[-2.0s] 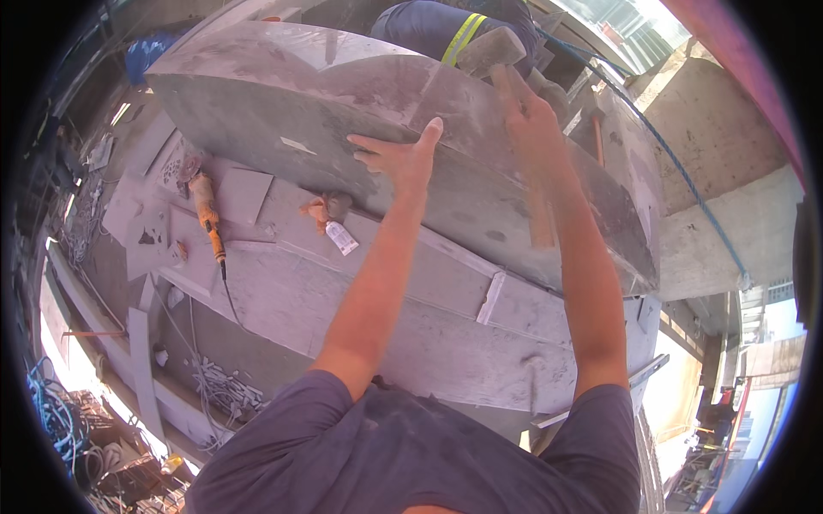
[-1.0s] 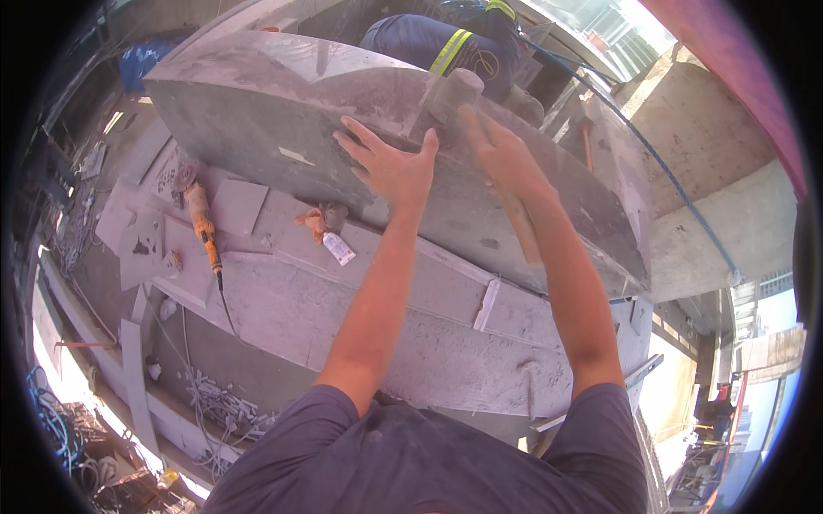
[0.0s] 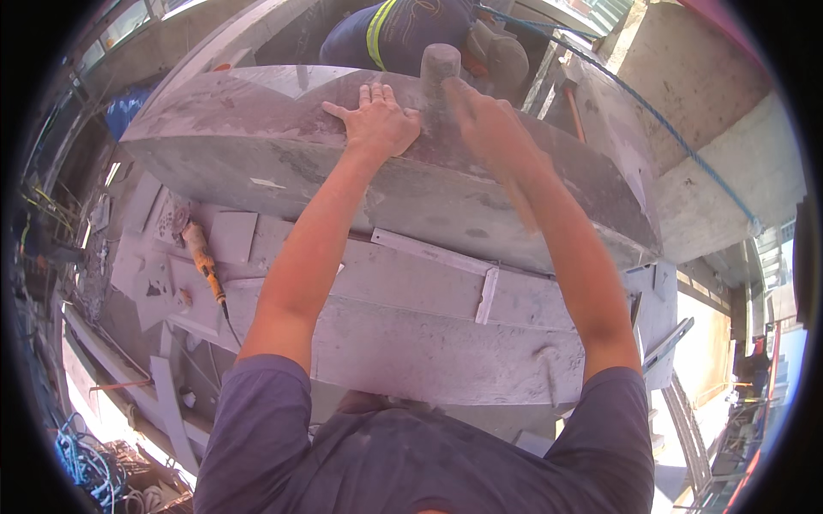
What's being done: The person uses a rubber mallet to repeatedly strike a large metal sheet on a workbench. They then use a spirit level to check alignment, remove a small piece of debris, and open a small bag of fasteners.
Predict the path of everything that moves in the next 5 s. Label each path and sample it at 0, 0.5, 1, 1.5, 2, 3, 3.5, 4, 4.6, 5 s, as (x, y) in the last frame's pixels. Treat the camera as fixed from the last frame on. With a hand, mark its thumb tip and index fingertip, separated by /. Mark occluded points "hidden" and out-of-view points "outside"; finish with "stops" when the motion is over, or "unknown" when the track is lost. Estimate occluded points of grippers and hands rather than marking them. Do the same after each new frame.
rubber mallet with wooden handle: (458, 100) (492, 105) (585, 160) (584, 168) (600, 173) (606, 191) (615, 202) (595, 218) (589, 185) (567, 193)
left hand: (404, 113)/(381, 85) (405, 102)/(379, 76) (369, 63)/(366, 41) (348, 312)/(347, 299) (232, 252)/(224, 235) (346, 65)/(337, 78) (483, 91)/(489, 80) (498, 120)/(481, 113) (493, 125)/(478, 122) (493, 127)/(478, 121)
right hand: (468, 108)/(456, 78) (493, 126)/(485, 105) (582, 179)/(583, 151) (585, 186)/(586, 159) (603, 188)/(603, 156) (600, 186)/(610, 197) (618, 208)/(613, 205) (601, 217)/(591, 252) (586, 179)/(583, 209) (564, 192)/(567, 217)

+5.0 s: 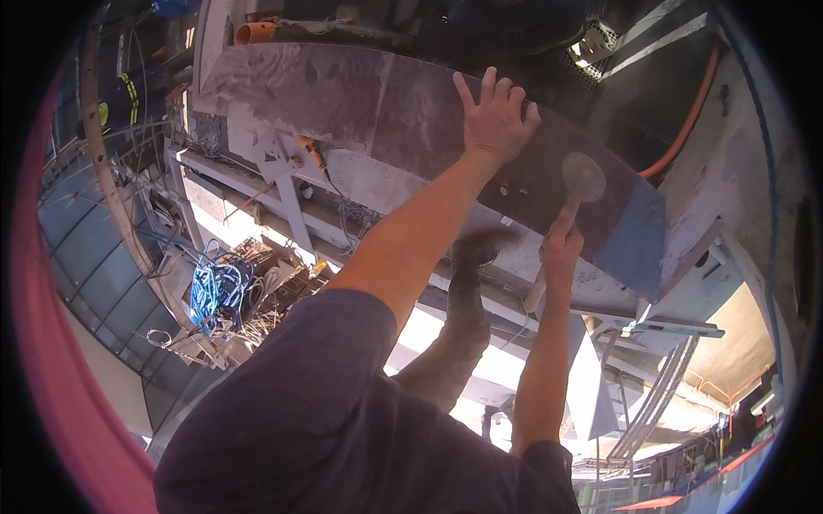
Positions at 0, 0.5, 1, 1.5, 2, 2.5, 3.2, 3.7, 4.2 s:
rubber mallet with wooden handle: (570, 209) (577, 203) (556, 190) (508, 164) (550, 206) (544, 184) (554, 198) (615, 262) (629, 279)
left hand: (530, 107)/(517, 91) (454, 103)/(413, 78) (434, 106)/(401, 79) (429, 108)/(398, 81) (453, 107)/(402, 73) (477, 131)/(405, 64) (465, 125)/(396, 61) (439, 143)/(397, 69) (457, 151)/(391, 92)
right hand: (563, 210)/(552, 231) (579, 198)/(563, 224) (549, 189)/(544, 216) (505, 162)/(502, 197) (539, 210)/(528, 218) (529, 191)/(522, 199) (552, 209)/(535, 219) (605, 266)/(590, 268) (623, 270)/(604, 269)

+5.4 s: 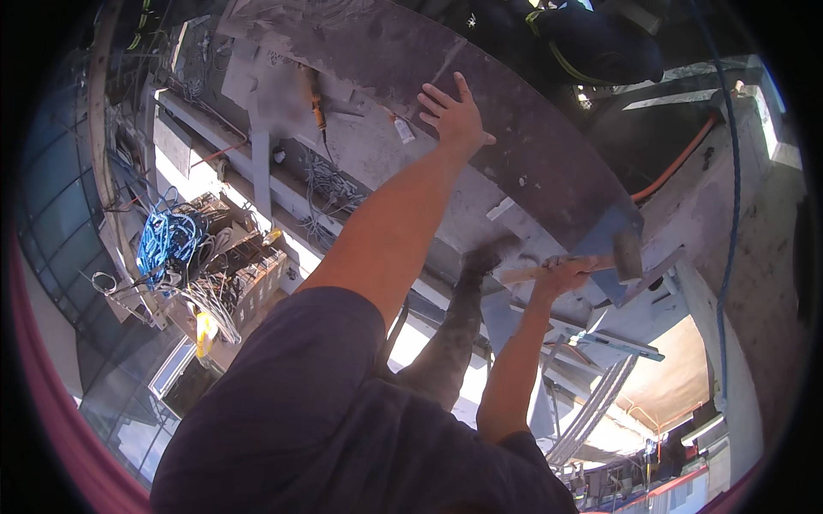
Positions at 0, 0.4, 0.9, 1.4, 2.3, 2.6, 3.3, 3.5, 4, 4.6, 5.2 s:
rubber mallet with wooden handle: (595, 263) (571, 237) (572, 229) (538, 195) (519, 170) (518, 165) (528, 164) (519, 165) (544, 200) (552, 202) (542, 200)
left hand: (494, 140)/(451, 74) (497, 143)/(459, 76) (492, 141)/(461, 75) (493, 141)/(464, 73) (491, 141)/(467, 69) (491, 141)/(467, 67) (490, 140)/(466, 63) (490, 142)/(466, 65) (492, 134)/(467, 61) (479, 99)/(454, 71) (454, 69)/(448, 37)
right hand: (591, 250)/(570, 255) (566, 233)/(550, 241) (553, 210)/(534, 215) (528, 191)/(520, 200) (512, 176)/(496, 194) (513, 176)/(501, 192) (521, 172)/(510, 182) (514, 172)/(507, 184) (537, 213)/(540, 216) (548, 214)/(543, 230) (539, 216)/(533, 226)

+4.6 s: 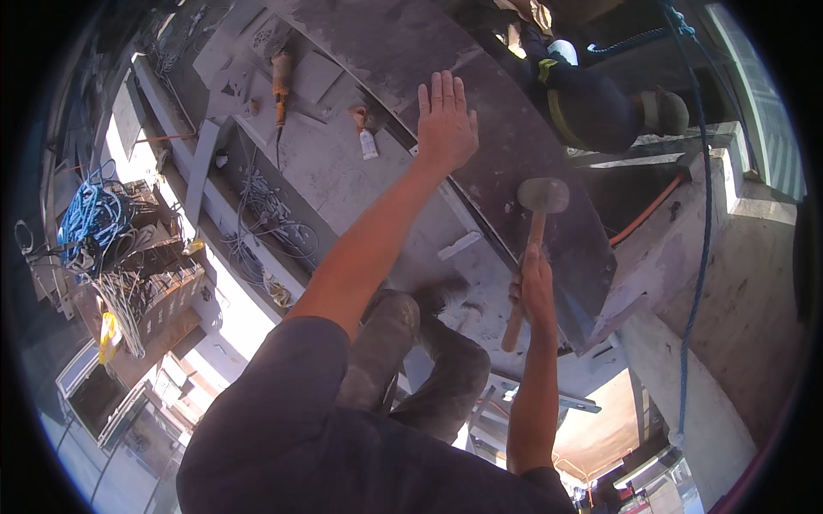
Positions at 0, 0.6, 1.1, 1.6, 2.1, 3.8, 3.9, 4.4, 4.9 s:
rubber mallet with wooden handle: (536, 231) (524, 229) (540, 227) (499, 185) (513, 218) (496, 201) (499, 201) (566, 211) (453, 181)
left hand: (473, 111)/(456, 76) (456, 74)/(460, 41) (483, 84)/(504, 64) (487, 76)/(496, 64) (457, 99)/(467, 77) (447, 100)/(456, 80) (442, 102)/(456, 79) (413, 91)/(446, 36) (408, 89)/(464, 51)
right hand: (531, 244)/(522, 262) (520, 245)/(507, 258) (536, 240)/(519, 234) (488, 202)/(488, 211) (499, 248)/(503, 250) (476, 235)/(474, 240) (483, 235)/(483, 239) (526, 245)/(513, 231) (443, 219)/(437, 229)

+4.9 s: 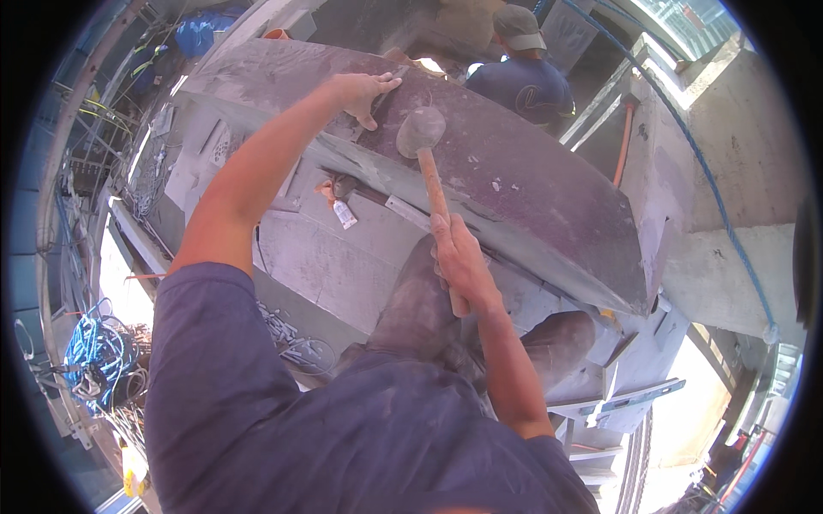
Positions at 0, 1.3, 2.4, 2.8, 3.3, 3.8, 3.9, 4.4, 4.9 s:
rubber mallet with wooden handle: (432, 177) (552, 225) (585, 252) (584, 249) (574, 246) (564, 253) (562, 263) (560, 260) (582, 255)
left hand: (362, 129)/(398, 79) (468, 109)/(499, 85) (559, 163)/(566, 138) (545, 179)/(560, 152) (408, 221)/(416, 170) (438, 193)/(422, 131) (459, 179)/(424, 123) (438, 131)/(365, 99) (443, 143)/(374, 107)
right hand: (439, 218)/(437, 239) (510, 268)/(518, 270) (574, 268)/(564, 265) (580, 275)/(571, 278) (572, 267)/(563, 270) (565, 277)/(558, 281) (565, 287)/(554, 294) (570, 258)/(563, 274) (572, 242)/(565, 255)

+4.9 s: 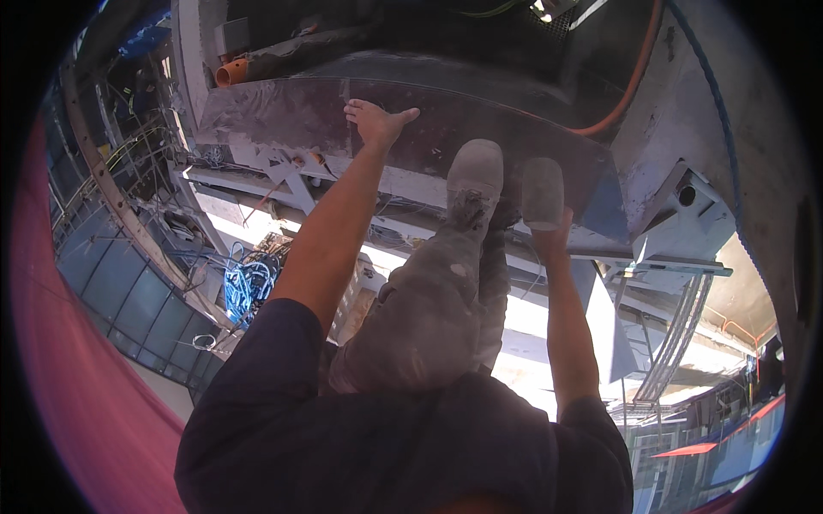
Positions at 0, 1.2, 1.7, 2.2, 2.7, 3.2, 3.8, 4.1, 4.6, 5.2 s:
rubber mallet with wooden handle: (545, 206) (544, 189) (559, 189) (545, 179) (549, 203) (547, 170) (490, 131) (458, 133) (440, 130) (533, 170)
left hand: (418, 113)/(349, 104) (416, 115)/(349, 102) (419, 114)/(351, 101) (410, 113)/(358, 104) (417, 110)/(352, 94) (419, 110)/(355, 90) (423, 124)/(357, 106) (425, 129)/(361, 106) (415, 130)/(356, 108) (408, 130)/(350, 101)
right hand: (532, 200)/(534, 200) (539, 204)/(546, 201) (548, 204)/(553, 203) (548, 201)/(554, 203) (535, 201)/(540, 199) (538, 175)/(547, 182) (494, 148)/(513, 151) (464, 145)/(487, 138) (453, 139)/(482, 133) (526, 187)/(537, 193)

